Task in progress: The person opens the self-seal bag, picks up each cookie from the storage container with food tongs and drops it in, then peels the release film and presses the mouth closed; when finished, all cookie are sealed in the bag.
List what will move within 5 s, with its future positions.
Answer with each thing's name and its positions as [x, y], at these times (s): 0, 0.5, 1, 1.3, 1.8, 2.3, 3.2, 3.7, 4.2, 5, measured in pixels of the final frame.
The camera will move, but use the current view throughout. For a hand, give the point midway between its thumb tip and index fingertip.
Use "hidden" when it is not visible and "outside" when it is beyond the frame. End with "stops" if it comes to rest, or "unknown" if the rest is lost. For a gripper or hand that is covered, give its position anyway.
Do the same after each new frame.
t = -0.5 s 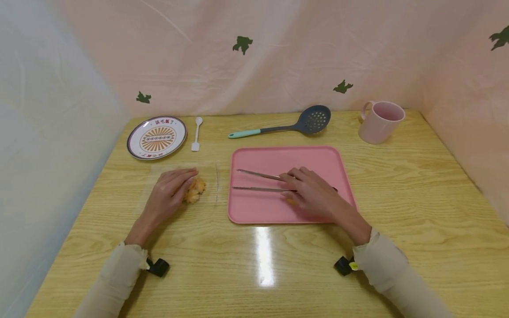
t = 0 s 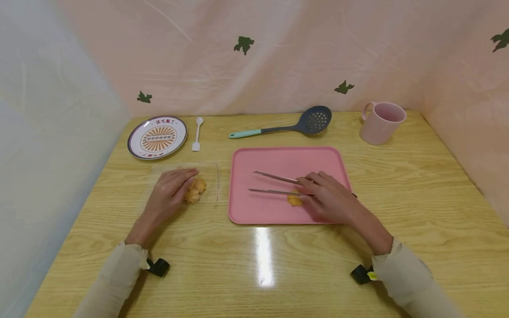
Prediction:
metal food tongs: [300, 188] [320, 196] [336, 202] [341, 205] [347, 208] [347, 209] [344, 207] [338, 201] [323, 194] [296, 185]
round golden cookie: [295, 199] [295, 199] [295, 199] [295, 199] [295, 199] [295, 199] [293, 196] [287, 192] [273, 187] [247, 181]
right hand: [299, 189] [320, 197] [332, 202] [336, 204] [343, 208] [342, 209] [340, 207] [333, 202] [319, 195] [294, 186]

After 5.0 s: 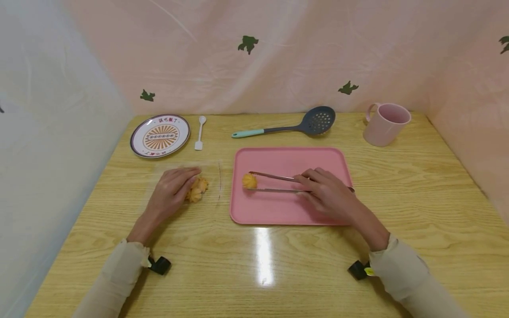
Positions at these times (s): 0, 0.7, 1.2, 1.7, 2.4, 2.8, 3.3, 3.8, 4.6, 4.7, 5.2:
metal food tongs: [298, 185] [277, 181] [264, 179] [255, 179] [245, 180] [243, 180] [242, 181] [240, 181] [260, 182] [268, 183] [314, 179]
round golden cookie: [250, 181] [229, 179] [217, 179] [208, 179] [201, 179] [200, 179] [201, 177] hidden hidden hidden hidden
right hand: [297, 186] [275, 182] [262, 181] [253, 181] [243, 181] [241, 182] [239, 183] [237, 183] [259, 185] [266, 184] [311, 180]

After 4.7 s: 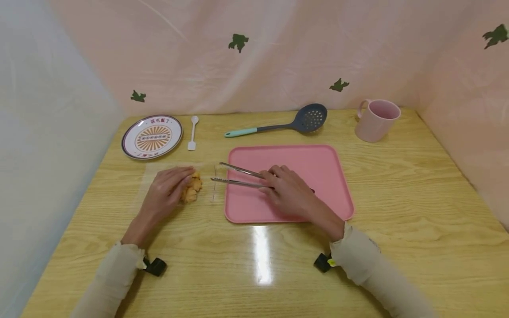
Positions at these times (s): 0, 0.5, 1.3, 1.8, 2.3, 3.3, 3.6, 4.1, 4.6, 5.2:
metal food tongs: [262, 181] [308, 176] [367, 182] [392, 192] [401, 198] [402, 200] stops
right hand: [260, 182] [305, 177] [362, 180] [389, 188] [398, 196] [401, 198] [401, 197] [403, 195] [372, 187] [290, 191]

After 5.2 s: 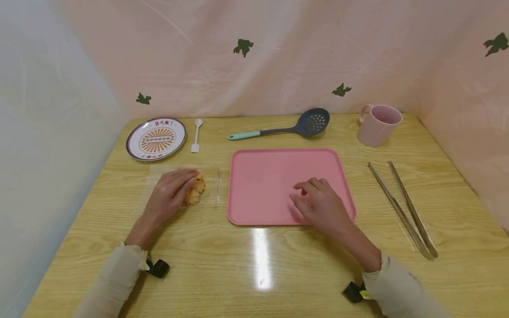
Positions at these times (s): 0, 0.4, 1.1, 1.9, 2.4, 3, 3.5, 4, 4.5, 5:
left hand: [196, 179] [196, 179] [197, 179] [197, 179] [197, 178] [203, 159] [214, 160] [216, 165] [215, 165] [209, 160]
right hand: [293, 194] [255, 200] [217, 205] [205, 207] [205, 204] [205, 204] [205, 204] [205, 204] stops

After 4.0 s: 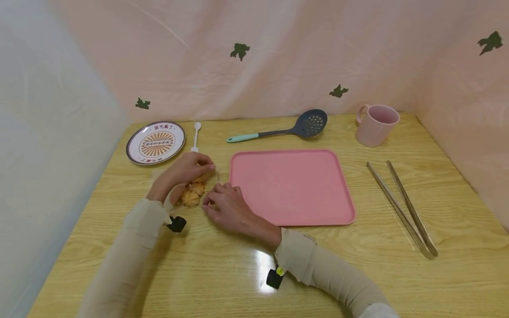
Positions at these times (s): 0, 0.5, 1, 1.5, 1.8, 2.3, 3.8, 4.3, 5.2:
clear self-seal bag with cookies: [191, 189] [191, 189] [192, 188] [192, 189] [191, 189] [196, 183] [249, 170] [260, 168] [267, 167]
left hand: [215, 167] [214, 168] [208, 163] [199, 162] [192, 160] [182, 152] [224, 137] [220, 139] [241, 135]
right hand: [204, 207] [204, 206] [206, 203] [209, 201] [211, 198] [219, 185] [286, 157] [304, 144] [315, 135]

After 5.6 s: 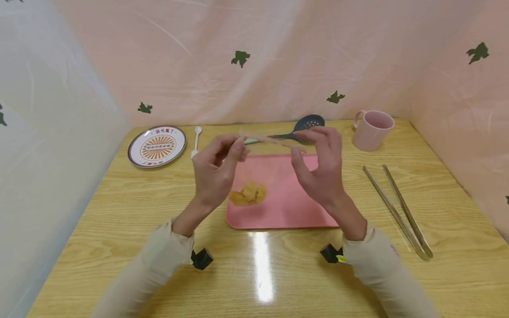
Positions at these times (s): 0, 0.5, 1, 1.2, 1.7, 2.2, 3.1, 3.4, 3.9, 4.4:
clear self-seal bag with cookies: [257, 174] [259, 181] [260, 182] [260, 182] [259, 182] [261, 183] [262, 184] stops
left hand: [245, 142] [254, 148] [258, 150] [259, 150] [259, 151] [260, 151] [261, 152] [261, 151] [262, 152] [264, 156]
right hand: [295, 140] [258, 145] [257, 144] [257, 144] [257, 144] [258, 145] [259, 145] [259, 145] [263, 145] [272, 142]

